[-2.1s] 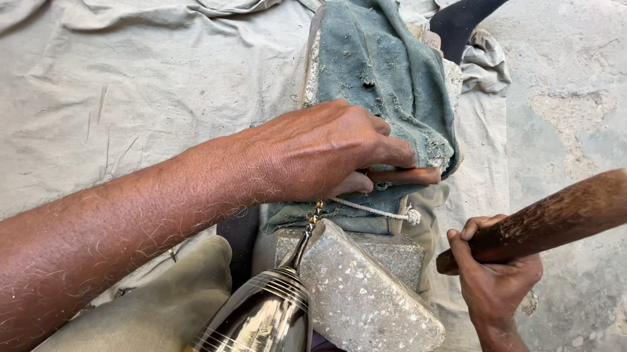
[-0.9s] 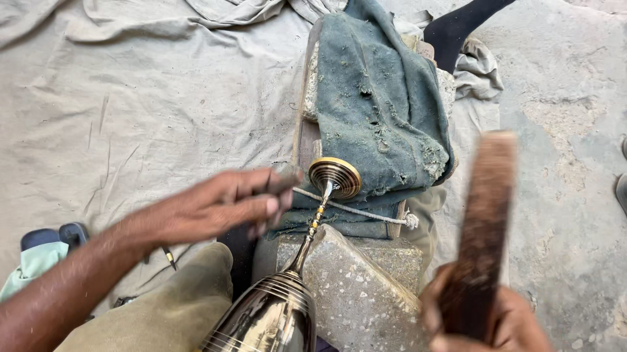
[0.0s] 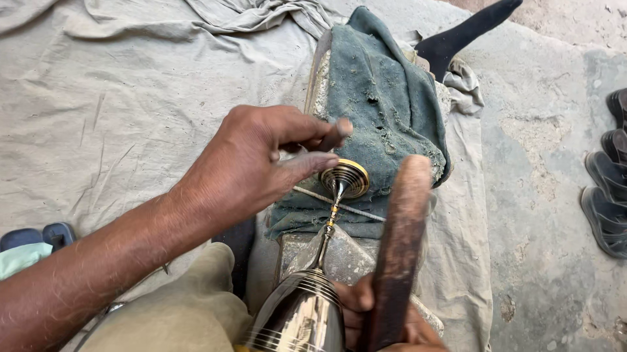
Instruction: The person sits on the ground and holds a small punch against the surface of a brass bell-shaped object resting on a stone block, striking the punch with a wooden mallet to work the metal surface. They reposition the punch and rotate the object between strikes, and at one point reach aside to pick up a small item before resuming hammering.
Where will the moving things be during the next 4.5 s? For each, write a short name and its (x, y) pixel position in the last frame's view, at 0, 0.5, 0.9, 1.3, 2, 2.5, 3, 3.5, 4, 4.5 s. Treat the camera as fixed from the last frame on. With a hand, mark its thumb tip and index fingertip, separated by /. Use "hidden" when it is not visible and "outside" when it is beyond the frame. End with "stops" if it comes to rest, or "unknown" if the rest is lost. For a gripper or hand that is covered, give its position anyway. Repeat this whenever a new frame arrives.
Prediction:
wooden mallet stick: (398, 254) (523, 236) (515, 187) (514, 211) (471, 194) (525, 206) (542, 215) (497, 198) (568, 211) (523, 211)
small metal punch: (331, 138) (396, 180) (403, 182) (408, 179) (410, 177) (411, 182) (424, 177) (414, 177) (411, 171) (421, 184)
bell-shaped brass goblet: (307, 288) (308, 302) stops
left hand: (338, 164)/(343, 140) (377, 202)/(406, 172) (384, 198)/(406, 171) (384, 196)/(414, 165) (386, 196)/(420, 165) (384, 202)/(409, 177) (404, 204)/(435, 165) (400, 202)/(431, 160) (394, 198)/(426, 155) (398, 203)/(435, 175)
right hand: (395, 343)/(353, 286) (454, 259)/(480, 225) (442, 224)/(461, 202) (466, 215)/(494, 193) (466, 238)/(474, 218) (461, 239)/(472, 228) (476, 247)/(491, 226) (494, 249)/(514, 233) (491, 219)/(508, 211) (462, 254)/(476, 243)

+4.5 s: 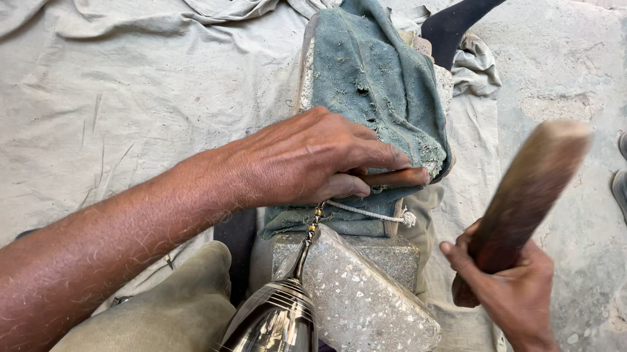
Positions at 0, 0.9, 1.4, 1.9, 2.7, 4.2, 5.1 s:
wooden mallet stick: (521, 205) (525, 213) (534, 225) (511, 223) (473, 225) (563, 222) (475, 181)
small metal punch: (390, 179) (390, 181) (409, 184) (407, 196) (402, 196) (393, 175) (377, 164)
left hand: (365, 199)/(405, 169) (366, 205)/(408, 169) (389, 204)/(405, 185) (380, 209)/(420, 184) (375, 207)/(422, 183) (376, 194)/(411, 161) (359, 191)/(391, 144)
right hand: (452, 251)/(468, 239) (465, 247)/(479, 239) (458, 261)/(478, 244) (455, 257)/(472, 246) (459, 251)/(474, 235) (484, 230)/(502, 212) (504, 216)/(518, 193)

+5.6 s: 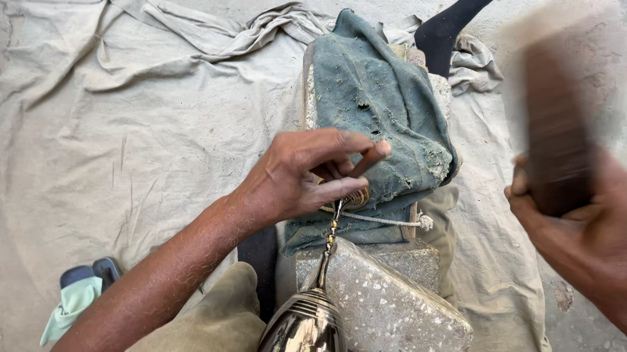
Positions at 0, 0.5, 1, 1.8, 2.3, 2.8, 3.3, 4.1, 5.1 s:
wooden mallet stick: (556, 122) (457, 143) (604, 57) (420, 242) (462, 207) (566, 206) (500, 192) (567, 183) (586, 157)
small metal punch: (366, 161) (352, 156) (340, 151) (303, 249) (376, 159) (402, 175) (404, 178) (399, 173) (394, 163)
bell-shaped brass goblet: (312, 304) (312, 304) (312, 304) (301, 300) (302, 289) stops
left hand: (361, 187)/(377, 142) (354, 180)/(358, 137) (348, 177)/(347, 132) (280, 286)/(313, 257) (371, 189)/(384, 161) (393, 193)/(433, 161) (391, 190)/(432, 166) (385, 192)/(423, 159) (380, 185)/(408, 146)
right hand: (525, 205)/(532, 171) (520, 176)/(524, 142) (526, 136)/(527, 125) (450, 339)/(393, 322) (427, 320)/(440, 247) (483, 241)/(501, 224) (498, 225)/(508, 208) (505, 220)/(524, 202) (501, 206)/(516, 183)

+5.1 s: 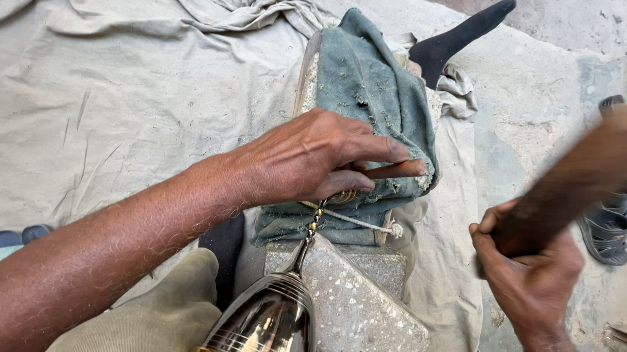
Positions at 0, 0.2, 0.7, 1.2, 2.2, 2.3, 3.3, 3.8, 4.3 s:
wooden mallet stick: (558, 194) (572, 187) (486, 173) (572, 190) (493, 121) (585, 86) (430, 223) (453, 266) (410, 264)
small metal punch: (389, 171) (387, 161) (383, 153) (373, 149) (364, 145) (364, 140) (294, 159) (248, 244) (252, 253)
bell-shaped brass goblet: (281, 288) (281, 288) (281, 288) (281, 288) (281, 288) (281, 288) (281, 288) (271, 298) (280, 297)
left hand: (371, 192)/(406, 157) (370, 180)/(402, 148) (368, 178)/(399, 134) (364, 176)/(397, 132) (359, 176)/(382, 126) (359, 173)/(379, 123) (295, 192)/(310, 143) (232, 284)/(275, 234) (235, 285)/(274, 240)
right hand: (476, 229)/(494, 209) (485, 215)/(501, 194) (497, 209)/(513, 189) (500, 191)/(525, 173) (518, 179)/(518, 151) (517, 173)/(526, 141) (375, 318)/(386, 279) outside/(385, 342) (394, 327)/(344, 316)

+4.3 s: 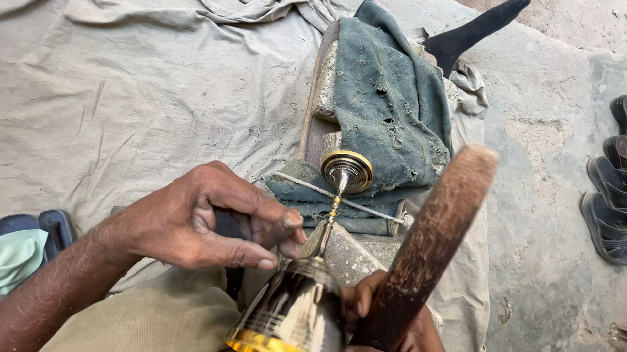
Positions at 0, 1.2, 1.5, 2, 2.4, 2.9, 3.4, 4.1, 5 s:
wooden mallet stick: (429, 249) (401, 228) (552, 233) (485, 243) (466, 247) (524, 268) (529, 262) (518, 251) (544, 248)
small metal punch: (278, 233) (290, 179) (415, 165) (419, 202) (421, 208) (418, 205) (422, 195) (421, 196) (421, 190)
left hand: (262, 264)/(300, 220) (293, 220)/(305, 196) (397, 196)/(411, 175) (397, 210)/(425, 194) (426, 219)/(415, 205) (401, 202)/(420, 199) (393, 207)/(430, 190) (388, 204)/(415, 184) (387, 198)/(425, 177)
right hand: (415, 309)/(362, 300) (342, 317)/(356, 278) (470, 305)/(507, 253) (436, 257)/(451, 255) (425, 251)/(441, 248) (446, 243)/(460, 246) (442, 249)/(455, 250) (445, 237)/(452, 240) (468, 229)/(478, 235)

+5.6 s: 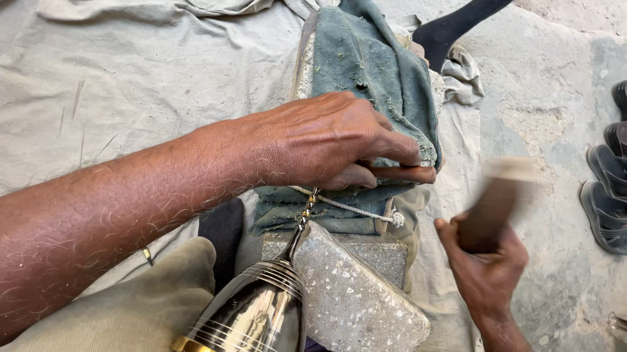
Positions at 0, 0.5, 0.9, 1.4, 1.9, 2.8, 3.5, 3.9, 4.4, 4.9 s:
wooden mallet stick: (493, 205) (540, 224) (479, 172) (521, 140) (565, 151) (479, 123) (604, 76) (558, 53) (465, 97) (414, 279)
small metal punch: (397, 173) (392, 164) (385, 152) (378, 144) (371, 135) (358, 129) (343, 124) (340, 119) (304, 98) (257, 220)
bell-shaped brass goblet: (272, 278) (272, 278) (272, 278) (272, 278) (272, 278) (272, 278) (272, 278) (272, 278) (272, 278) (276, 292)
left hand: (368, 192)/(414, 165) (373, 187)/(422, 148) (368, 175)/(401, 140) (364, 169)/(398, 130) (355, 164)/(391, 115) (349, 160)/(370, 106) (342, 157)/(358, 104) (340, 156)/(355, 102) (315, 125)/(311, 75) (240, 229)/(297, 206)
right hand: (446, 223)/(461, 222) (483, 215)/(492, 218) (462, 215)/(488, 204) (486, 203)/(513, 192) (486, 171)/(505, 169) (503, 167)/(524, 158) (505, 151)/(533, 149) (516, 140)/(551, 119) (512, 170)/(536, 140) (404, 271)/(409, 261)

